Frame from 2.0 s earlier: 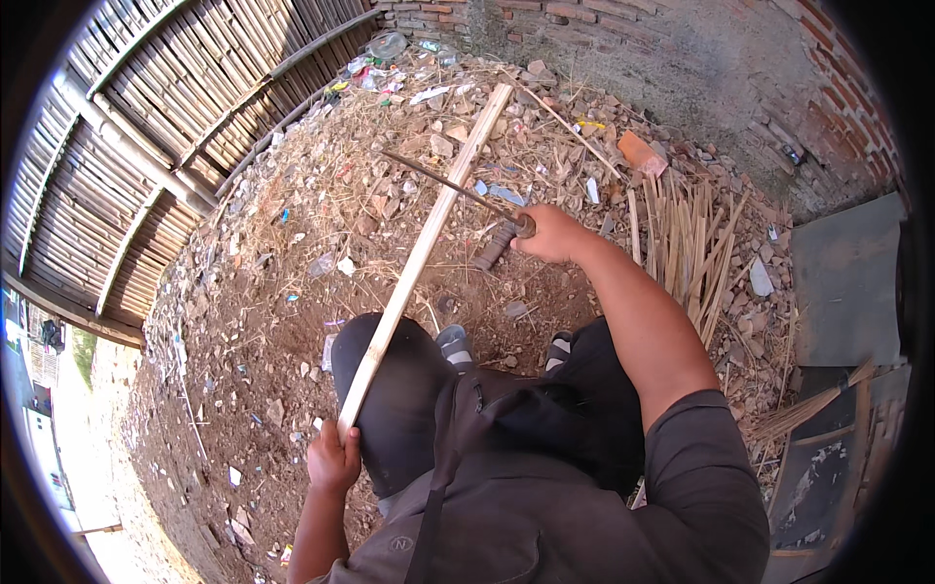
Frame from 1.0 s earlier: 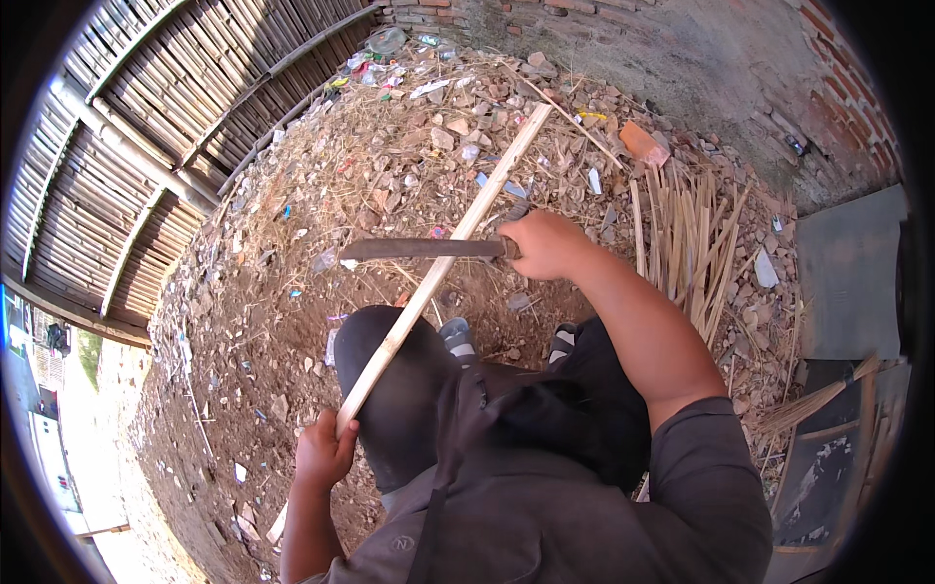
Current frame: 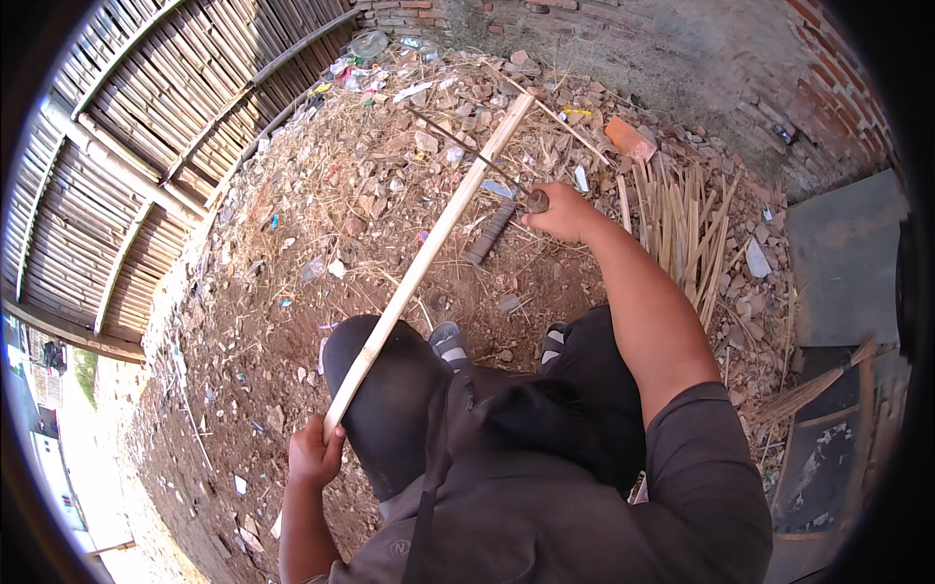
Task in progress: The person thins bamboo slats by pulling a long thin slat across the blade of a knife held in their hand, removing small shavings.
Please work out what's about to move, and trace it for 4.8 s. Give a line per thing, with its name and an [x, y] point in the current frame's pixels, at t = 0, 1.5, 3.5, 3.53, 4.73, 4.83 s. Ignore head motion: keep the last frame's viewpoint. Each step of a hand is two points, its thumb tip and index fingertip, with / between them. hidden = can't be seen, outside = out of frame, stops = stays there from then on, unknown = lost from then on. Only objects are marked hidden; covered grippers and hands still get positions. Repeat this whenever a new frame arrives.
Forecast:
long thin bamboo slat: [400, 298] [403, 305] [393, 298] [396, 299] [384, 317] [386, 317]
long dark-bladed knife: [482, 158] [453, 197] [414, 282] [413, 273] [436, 243] [456, 201]
right hand: [522, 232]/[523, 220] [518, 237]/[520, 216] [486, 273]/[485, 259] [487, 278]/[485, 263] [508, 263]/[509, 240] [521, 249]/[522, 231]

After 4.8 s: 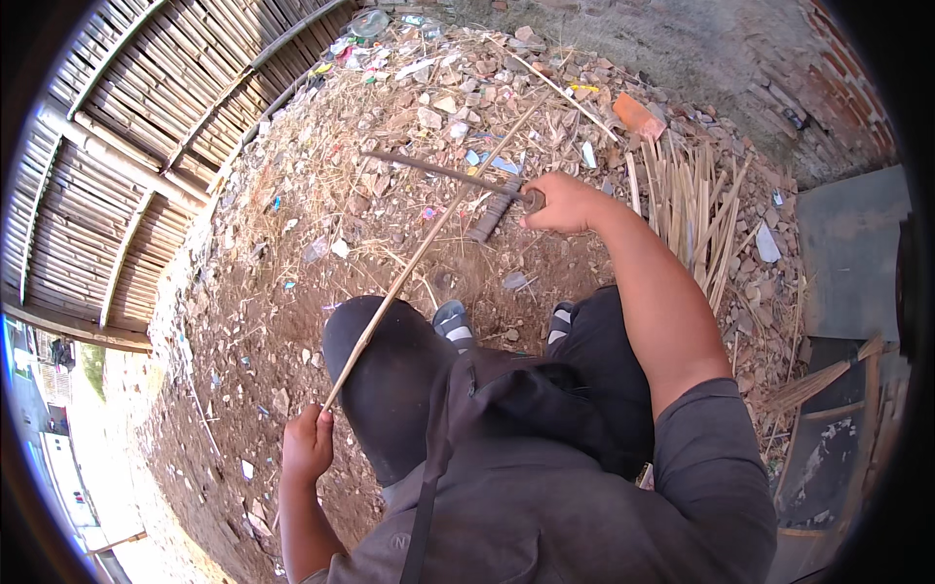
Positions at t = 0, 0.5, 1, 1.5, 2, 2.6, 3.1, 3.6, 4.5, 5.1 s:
long thin bamboo slat: [390, 296] [391, 297] [387, 294] [395, 297] [404, 278] [401, 282] [398, 286] [409, 281] [402, 276] [390, 280]
long dark-bladed knife: [462, 177] [496, 143] [464, 166] [503, 123] [423, 236] [445, 179] [424, 240] [435, 227] [419, 232] [407, 240]
left hand: [328, 411]/[321, 426] [327, 405]/[319, 416] [324, 408]/[317, 420] [320, 418]/[319, 429] [337, 408]/[334, 426] [346, 403]/[338, 416] [347, 405]/[337, 420] [346, 401]/[336, 418] [351, 392]/[340, 405] [349, 395]/[339, 404]
right hand: [529, 226]/[530, 207] [543, 197]/[547, 183] [530, 206]/[534, 191] [550, 184]/[559, 166] [496, 258]/[503, 239] [504, 227]/[506, 208] [507, 240]/[508, 229] [511, 254]/[504, 218] [493, 250]/[489, 240] [492, 251]/[488, 238]

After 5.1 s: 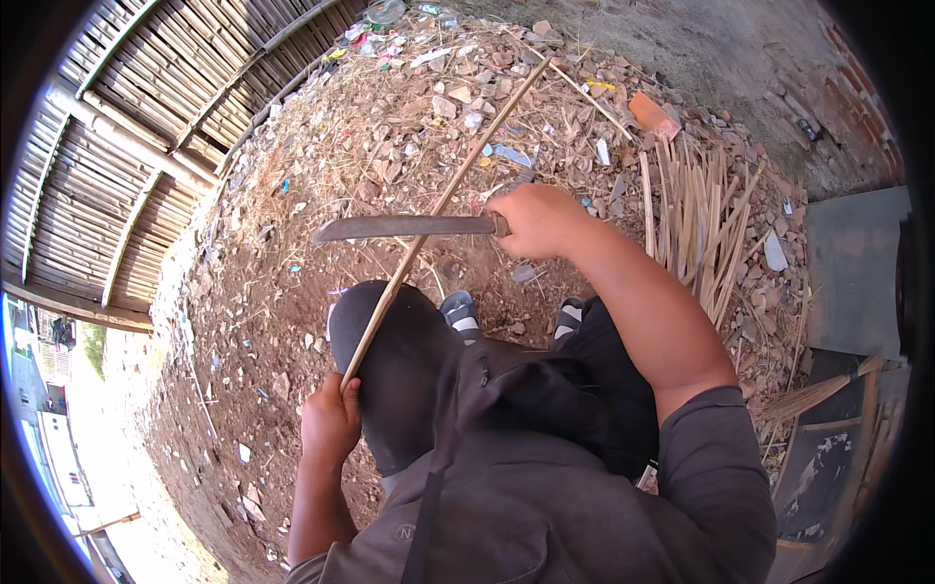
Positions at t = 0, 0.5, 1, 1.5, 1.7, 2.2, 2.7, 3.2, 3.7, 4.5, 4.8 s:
long dark-bladed knife: [425, 225] [431, 240] [467, 151] [472, 161] [459, 185] [437, 217] [446, 186] [496, 129] [430, 211] [427, 227] [454, 180]
left hand: [355, 379]/[344, 388] [351, 381]/[342, 390] [352, 380]/[340, 384] [352, 379]/[342, 386] [350, 379]/[337, 385] [354, 380]/[345, 391] [357, 378]/[346, 385] [349, 378]/[338, 382] [343, 375]/[332, 391] [344, 375]/[334, 387] [337, 369]/[327, 383]
right hand: [510, 242]/[507, 228] [512, 243]/[514, 222] [520, 213]/[526, 199] [534, 220]/[543, 206] [528, 216]/[534, 200] [521, 233]/[516, 209] [520, 241]/[519, 224] [543, 193]/[546, 181] [505, 240]/[501, 218] [510, 243]/[507, 221] [520, 224]/[520, 210]

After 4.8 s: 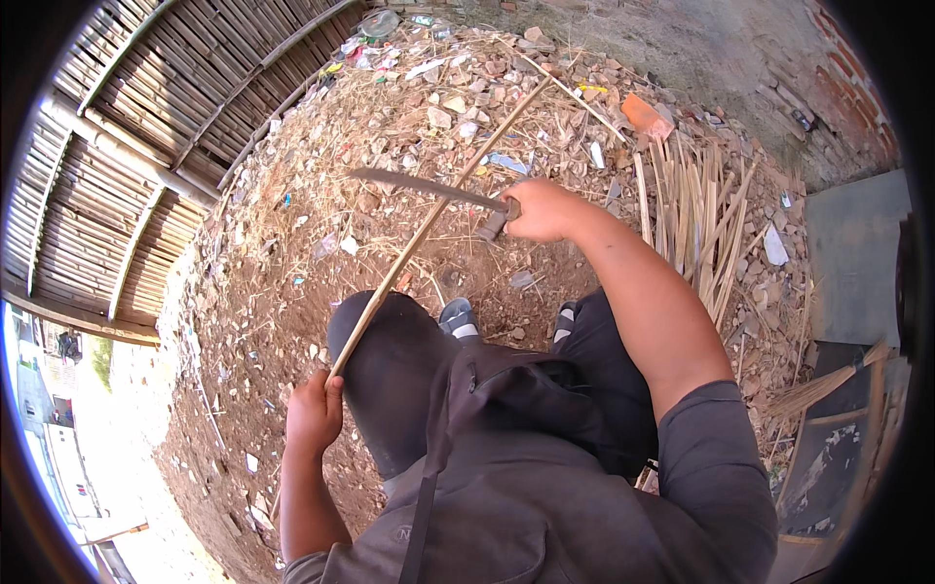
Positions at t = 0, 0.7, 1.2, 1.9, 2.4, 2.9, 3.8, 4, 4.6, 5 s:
long thin bamboo slat: [397, 267] [414, 274] [399, 281] [405, 289] [394, 296] [400, 296] [388, 306] [388, 313] [410, 271] [412, 272]
long dark-bladed knife: [444, 190] [458, 187] [468, 165] [482, 169] [478, 165] [450, 224] [541, 117] [539, 125] [450, 182] [455, 165]
left hand: [338, 376]/[329, 389] [347, 388]/[338, 402] [343, 387]/[333, 401] [335, 399]/[326, 413] [332, 399]/[324, 413] [327, 411]/[318, 427] [308, 433]/[302, 439] [314, 440]/[307, 447] [360, 403]/[347, 411] [366, 397]/[348, 405]
right hand: [510, 229]/[511, 215] [524, 239]/[525, 220] [528, 216]/[535, 202] [543, 229]/[545, 213] [535, 213]/[539, 192] [528, 230]/[533, 212] [565, 192]/[572, 181] [570, 185]/[586, 166] [511, 223]/[519, 197] [508, 215]/[512, 200]

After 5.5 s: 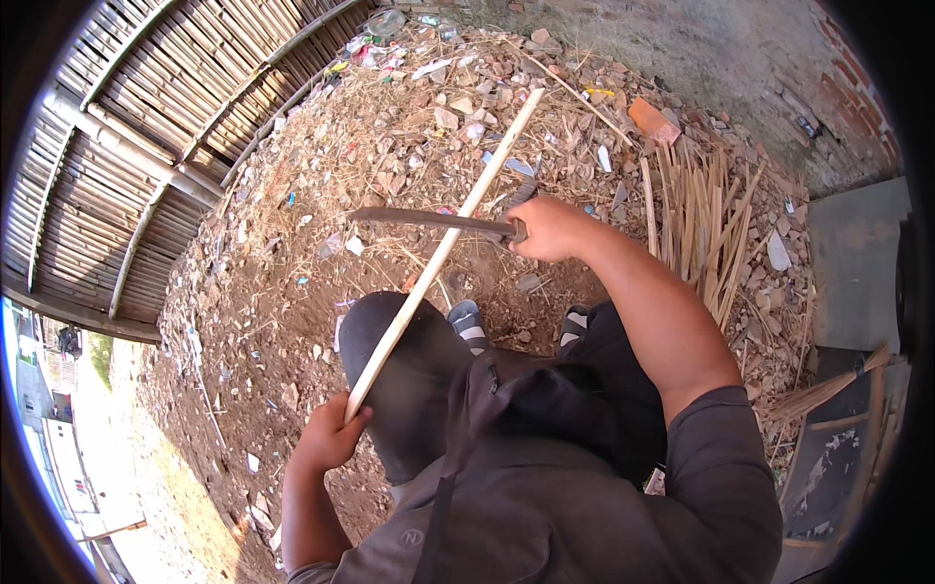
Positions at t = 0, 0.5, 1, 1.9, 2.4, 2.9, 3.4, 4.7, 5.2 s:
long thin bamboo slat: [416, 295] [421, 286] [426, 285] [432, 298] [424, 281] [430, 282] [430, 283] [434, 283] [428, 291]
long dark-bladed knife: [449, 220] [429, 269] [447, 208] [495, 156] [423, 265] [446, 222] [450, 184] [515, 145] [506, 152]
left hand: [368, 411]/[352, 415] [372, 411]/[361, 419] [378, 410]/[365, 417] [382, 411]/[367, 413] [374, 412]/[371, 419] [383, 414]/[374, 418] [377, 408]/[366, 410] [369, 424]/[358, 425] [361, 415]/[346, 418]
right hand: [516, 250]/[511, 228] [503, 281]/[493, 253] [513, 259]/[511, 236] [532, 221]/[538, 205] [499, 280]/[496, 257] [516, 266]/[512, 241] [510, 243]/[510, 225] [542, 221]/[548, 207] [553, 214]/[553, 193]

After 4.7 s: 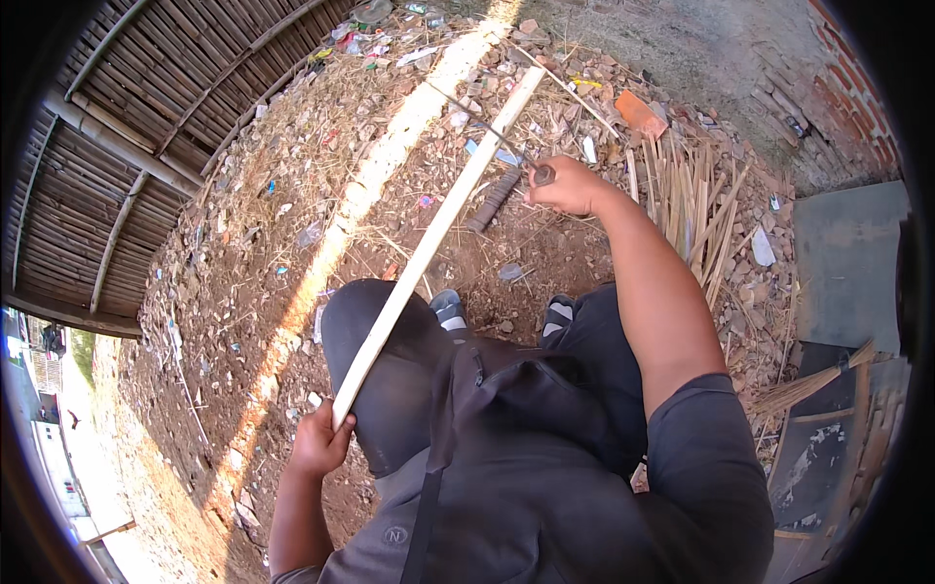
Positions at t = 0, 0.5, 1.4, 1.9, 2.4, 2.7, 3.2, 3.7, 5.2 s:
long thin bamboo slat: [411, 274] [405, 283] [389, 288] [393, 296] [403, 321] [392, 341] [418, 290] [381, 260] [380, 281]
long dark-bladed knife: [494, 133] [485, 140] [492, 126] [512, 124] [466, 190] [504, 130] [539, 87] [582, 73] [428, 226]
left hand: [349, 421]/[338, 422] [341, 412]/[326, 415] [323, 422]/[309, 415] [334, 423]/[311, 425] [356, 419]/[333, 419] [367, 416]/[345, 415] [353, 419]/[337, 406] [341, 406]/[336, 412] [339, 387]/[329, 385]
right hand: [522, 210]/[528, 197] [533, 204]/[533, 182] [537, 187]/[544, 172] [548, 182]/[559, 163] [533, 202]/[535, 181] [551, 185]/[557, 162] [562, 154]/[575, 147] [570, 141]/[585, 142] [502, 233]/[504, 211]

